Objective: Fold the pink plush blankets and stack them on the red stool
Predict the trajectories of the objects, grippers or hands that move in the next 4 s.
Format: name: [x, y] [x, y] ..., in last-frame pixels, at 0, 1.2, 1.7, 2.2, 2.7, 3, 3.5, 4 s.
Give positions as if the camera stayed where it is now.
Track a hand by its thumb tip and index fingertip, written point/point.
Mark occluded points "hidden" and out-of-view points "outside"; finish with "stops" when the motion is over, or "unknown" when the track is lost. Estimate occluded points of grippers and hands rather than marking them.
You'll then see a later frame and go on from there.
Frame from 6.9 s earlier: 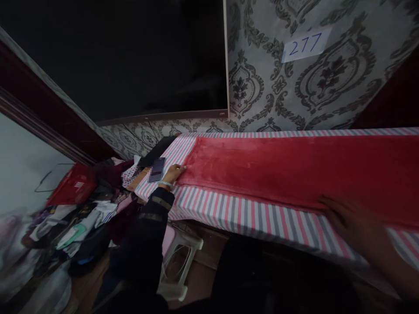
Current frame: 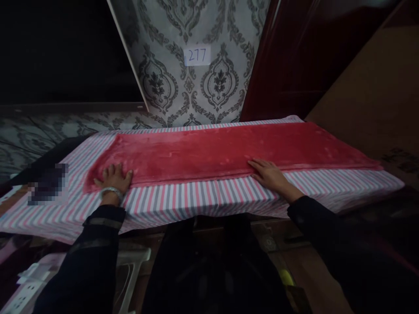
pink plush blanket: [223, 153] [223, 153] [223, 153] [225, 150] [229, 148] [247, 149] stops
left hand: [130, 169]/[119, 164] [125, 169]/[114, 165] [134, 176]/[133, 165] unknown
right hand: [252, 174]/[247, 162] [248, 173]/[237, 166] [241, 177]/[232, 172] [239, 179]/[231, 172] [238, 178]/[230, 172] [238, 176]/[229, 171] [228, 164]/[222, 157] [187, 143]/[186, 134]

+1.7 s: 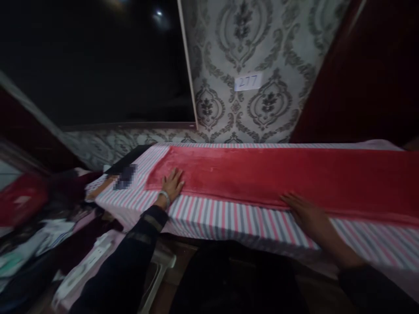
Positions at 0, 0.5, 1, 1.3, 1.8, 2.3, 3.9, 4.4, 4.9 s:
pink plush blanket: [282, 177] [283, 176] [285, 174] [305, 176] [307, 175] [303, 174] [307, 179] [306, 180] [312, 178]
right hand: [290, 207]/[278, 198] [288, 208]/[277, 198] [285, 207]/[275, 197] [285, 205]/[274, 196] [274, 188]/[267, 178] [228, 158]/[228, 149] unknown

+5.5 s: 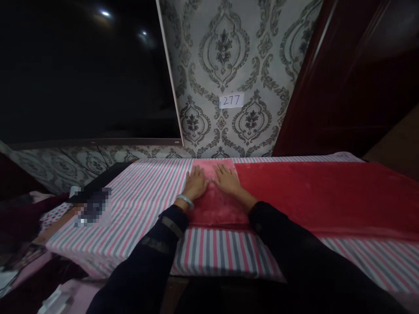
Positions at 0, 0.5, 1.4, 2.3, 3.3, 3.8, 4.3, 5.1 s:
pink plush blanket: [295, 194] [295, 194] [295, 194] [295, 194] [295, 194] [312, 199] [307, 195] [270, 203]
left hand: [207, 182]/[205, 172] [213, 189]/[211, 179] [210, 170]/[206, 164] [211, 171]/[210, 165] [202, 192]/[199, 181] unknown
right hand: [214, 181]/[215, 169] [219, 176]/[222, 170] [217, 169]/[220, 164] [212, 174]/[216, 166] [231, 199]/[231, 187] [210, 224]/[207, 198] [225, 214]/[215, 193] [180, 213]/[173, 196]

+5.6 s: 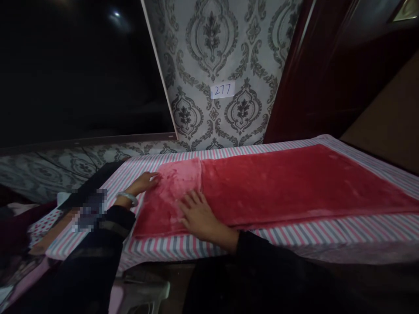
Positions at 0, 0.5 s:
pink plush blanket: [252, 190] [259, 184]
left hand: [165, 179]/[164, 176] [200, 171]/[198, 163]
right hand: [178, 222]/[176, 205] [239, 203]/[232, 188]

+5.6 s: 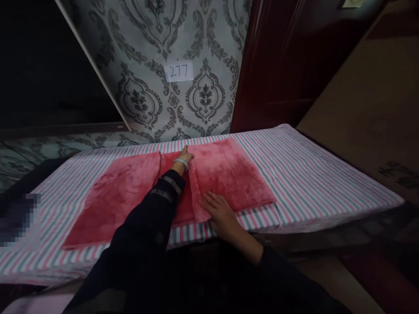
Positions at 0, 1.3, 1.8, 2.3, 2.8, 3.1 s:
pink plush blanket: [185, 192] [184, 191] [190, 196] [180, 194] [173, 183] [172, 186]
left hand: [197, 153]/[186, 143] [194, 148]/[184, 139] [190, 154]/[189, 148] [208, 163]/[205, 153] [201, 193]/[201, 184] [205, 203]/[204, 191]
right hand: [214, 217]/[197, 200] [225, 146]/[226, 137] [220, 151]/[221, 146] [226, 163]/[226, 154] [250, 192]/[243, 182] [252, 205]/[245, 196]

